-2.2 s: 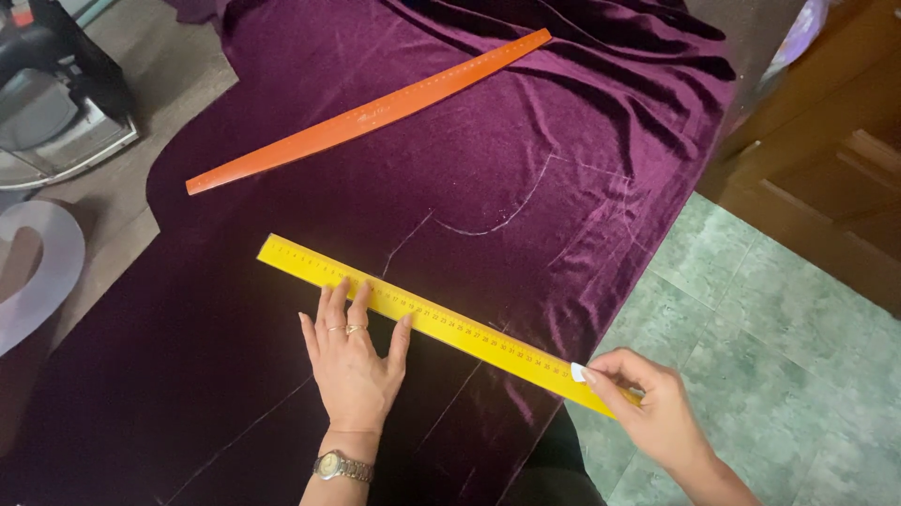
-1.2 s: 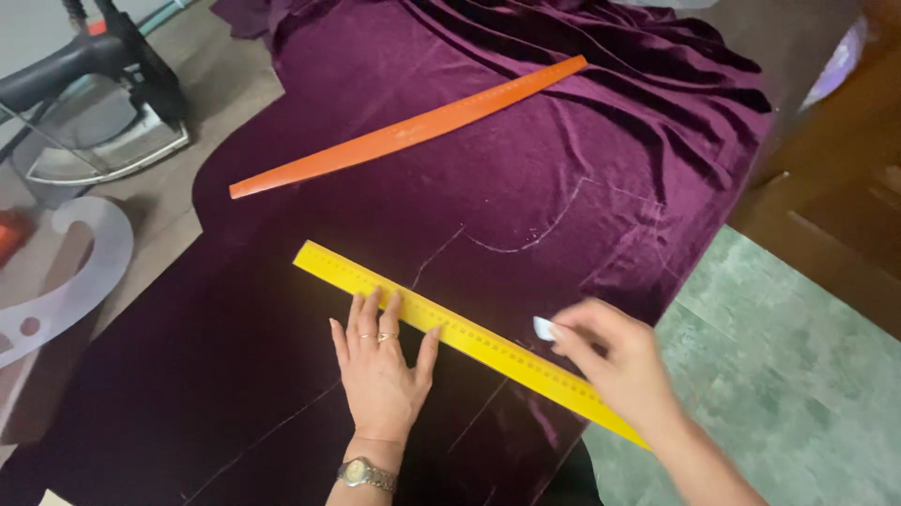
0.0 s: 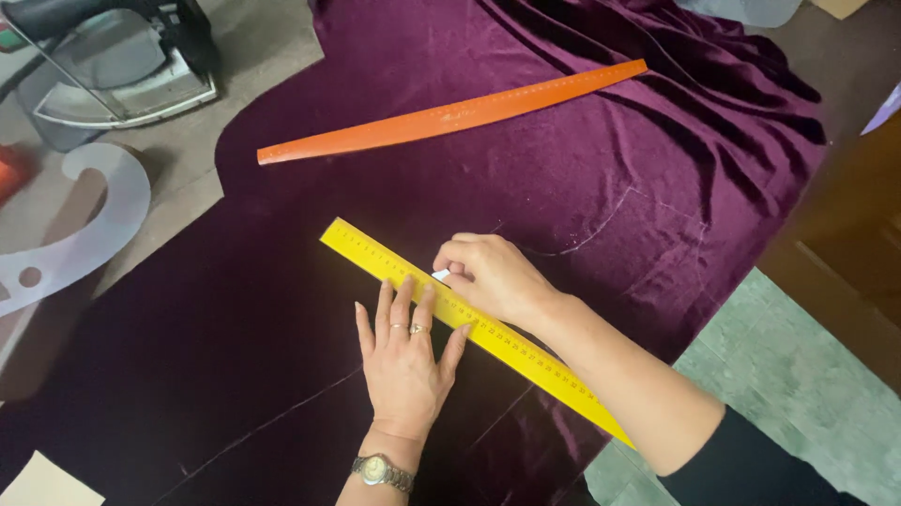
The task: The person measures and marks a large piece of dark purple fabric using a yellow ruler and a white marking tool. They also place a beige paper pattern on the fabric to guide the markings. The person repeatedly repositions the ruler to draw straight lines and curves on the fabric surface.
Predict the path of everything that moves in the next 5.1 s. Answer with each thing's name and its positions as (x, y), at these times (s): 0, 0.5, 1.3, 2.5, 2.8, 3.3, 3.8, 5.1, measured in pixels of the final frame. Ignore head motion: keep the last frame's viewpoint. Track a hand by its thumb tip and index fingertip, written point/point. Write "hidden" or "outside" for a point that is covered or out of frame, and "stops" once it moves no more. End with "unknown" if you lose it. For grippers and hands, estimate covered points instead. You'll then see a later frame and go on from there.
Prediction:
yellow straight ruler: (479, 329) (487, 330) (506, 344) (227, 395) outside outside outside (680, 479)
white tailor's chalk: (441, 275) (436, 272) (507, 317) (486, 470) (513, 254) (544, 245) (505, 297) (516, 333)
left hand: (468, 325)/(428, 288) (496, 348)/(429, 287) (536, 361)/(463, 307) (188, 365)/(193, 354) outside outside outside/(513, 504) (653, 444)/(601, 441)
right hand: (448, 273)/(442, 275) (445, 274)/(445, 277) (516, 321)/(514, 321) (501, 455)/(501, 459) (522, 256)/(519, 247) (559, 252)/(543, 240) (509, 291)/(505, 290) (522, 330)/(516, 332)

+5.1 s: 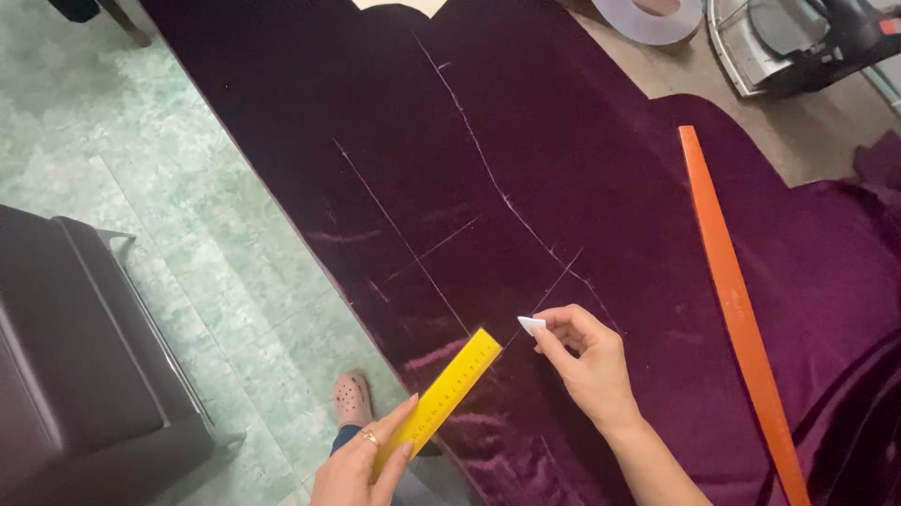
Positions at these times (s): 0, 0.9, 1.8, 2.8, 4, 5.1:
yellow straight ruler: (374, 467) (373, 465) (248, 214) (435, 408) (484, 388) (484, 395)
white tailor's chalk: (531, 325) (507, 350) (570, 387) (592, 360) (619, 290) (617, 290)
left hand: (405, 448)/(413, 398) (403, 450)/(409, 401) (239, 166)/(216, 162) (419, 437)/(422, 377) (450, 444)/(434, 397) (450, 445)/(447, 397)
right hand: (533, 330)/(531, 325) (512, 354)/(512, 360) (565, 393)/(565, 392) (588, 358)/(600, 364) (622, 293)/(620, 287) (620, 293)/(621, 287)

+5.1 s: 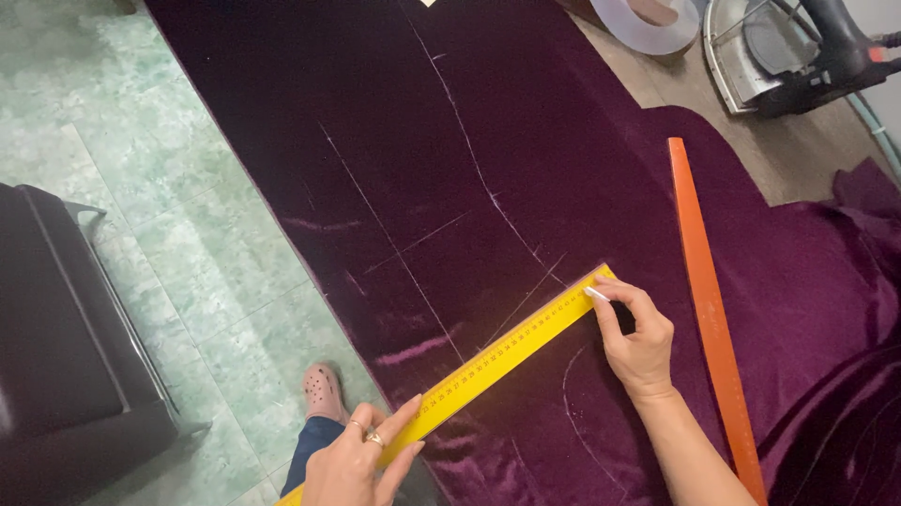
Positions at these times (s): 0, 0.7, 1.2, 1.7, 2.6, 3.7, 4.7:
white tailor's chalk: (594, 294) (596, 291) (597, 291) (598, 289) (492, 335) hidden (608, 309)
left hand: (416, 443)/(416, 394) (419, 439)/(416, 392) (419, 437)/(417, 391) (538, 407)/(542, 358) (552, 393)/(548, 361) (573, 369)/(565, 346) (350, 387)/(335, 391)
right hand: (598, 298)/(598, 292) (598, 295)/(599, 290) (600, 294)/(600, 289) (602, 292)/(602, 285) (502, 335)/(514, 338) (567, 304)/(578, 301) (620, 311)/(613, 311)

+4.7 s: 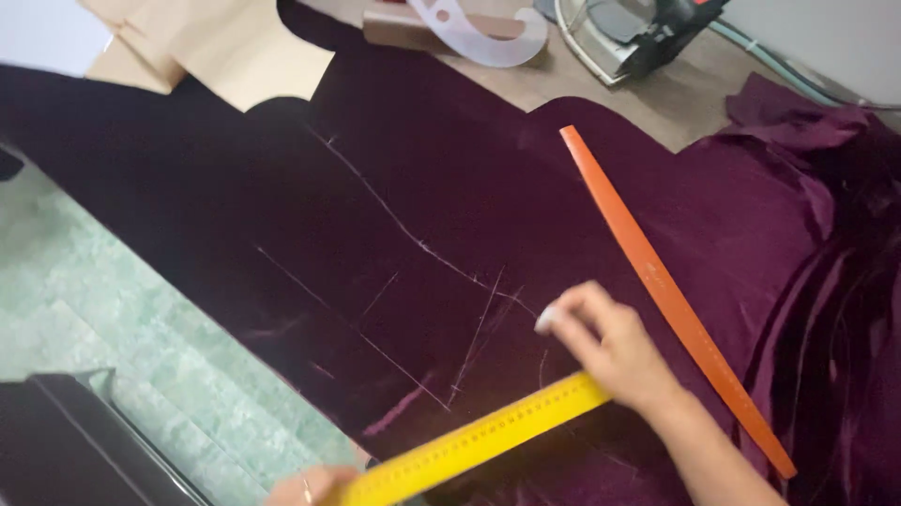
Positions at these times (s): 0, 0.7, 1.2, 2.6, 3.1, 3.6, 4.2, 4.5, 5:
yellow straight ruler: (443, 458) (451, 265) (456, 294) (462, 300) stops
white tailor's chalk: (545, 320) (491, 369) (517, 379) (509, 376) (497, 376) (478, 383) (494, 387) (493, 385) (484, 388)
left hand: (356, 471)/(348, 479) (449, 258)/(441, 245) (461, 264)/(453, 256) (467, 266)/(460, 259) (470, 270)/(460, 262) (464, 272)/(450, 258) (443, 349)/(478, 291) (438, 360)/(478, 298) (437, 360)/(479, 298)
right hand: (555, 319)/(550, 320) (497, 379)/(496, 376) (517, 388)/(517, 388) (503, 385)/(512, 374) (497, 383)/(502, 374) (480, 387)/(476, 389) (497, 394)/(495, 395) (496, 392)/(493, 393) (490, 391)/(484, 395)

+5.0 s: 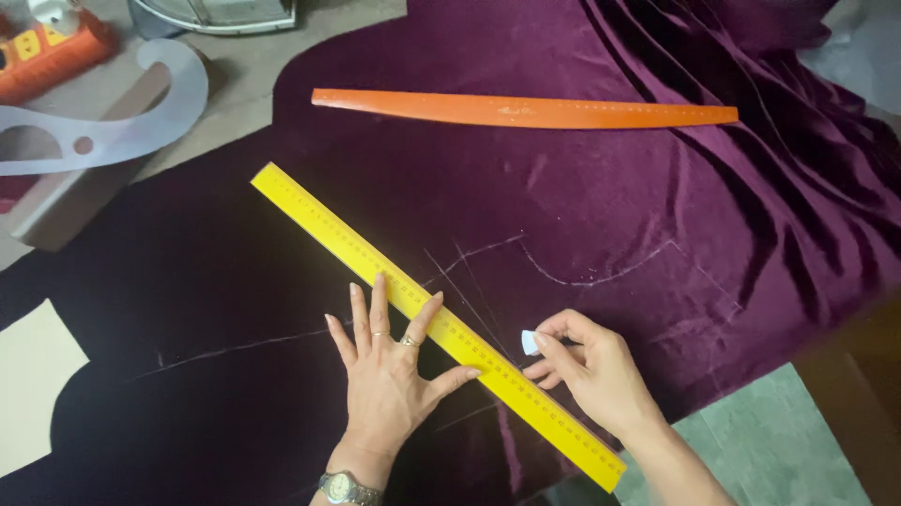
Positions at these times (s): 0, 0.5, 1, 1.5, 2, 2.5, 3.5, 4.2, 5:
yellow straight ruler: (436, 320) (445, 327) (444, 320) (445, 312) (442, 308) (441, 305) (349, 335) (345, 489) (338, 489)
white tailor's chalk: (531, 342) (441, 271) (420, 273) (465, 306) (480, 312) (560, 354) (544, 318) (526, 330) (543, 338)
left hand: (479, 374)/(439, 295) (472, 354)/(419, 290) (483, 418)/(484, 335) (488, 418)/(491, 337) (499, 431)/(512, 356) (491, 397)/(484, 355) (480, 356)/(465, 324) (453, 459)/(449, 405) (454, 453)/(451, 399)
right hand: (537, 337)/(537, 345) (446, 270)/(450, 274) (425, 266)/(418, 268) (469, 290)/(466, 307) (482, 309)/(479, 314) (567, 353)/(554, 345) (551, 325)/(557, 323) (529, 336)/(522, 322) (523, 372)/(527, 373)

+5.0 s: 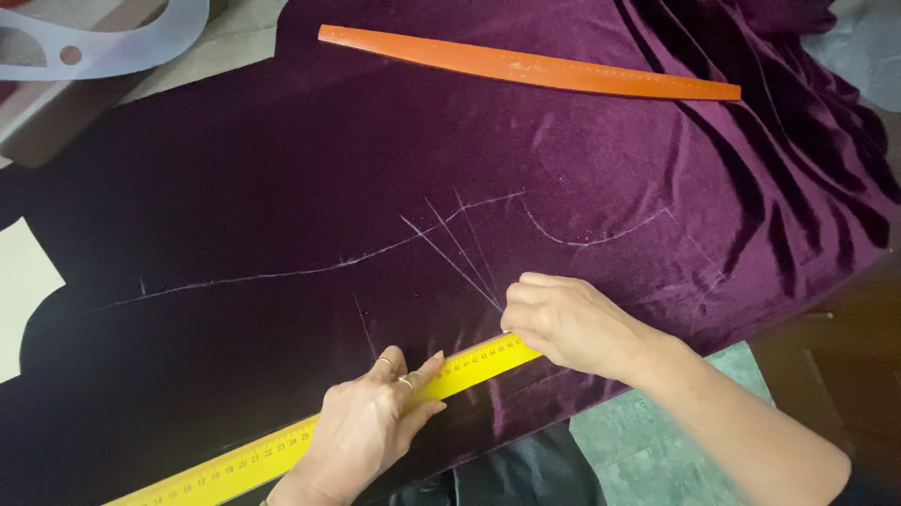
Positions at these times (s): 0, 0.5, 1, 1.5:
yellow straight ruler: (321, 432) (290, 469) (216, 490) (214, 493)
white tailor's chalk: (536, 294) (546, 299) (469, 342) (500, 332)
left hand: (438, 405)/(439, 353) (424, 455)/(432, 397) (350, 463)/(352, 405) (352, 467)/(352, 405)
right hand: (513, 330)/(516, 331) (543, 308)/(549, 307) (473, 337)/(480, 342) (499, 333)/(503, 337)

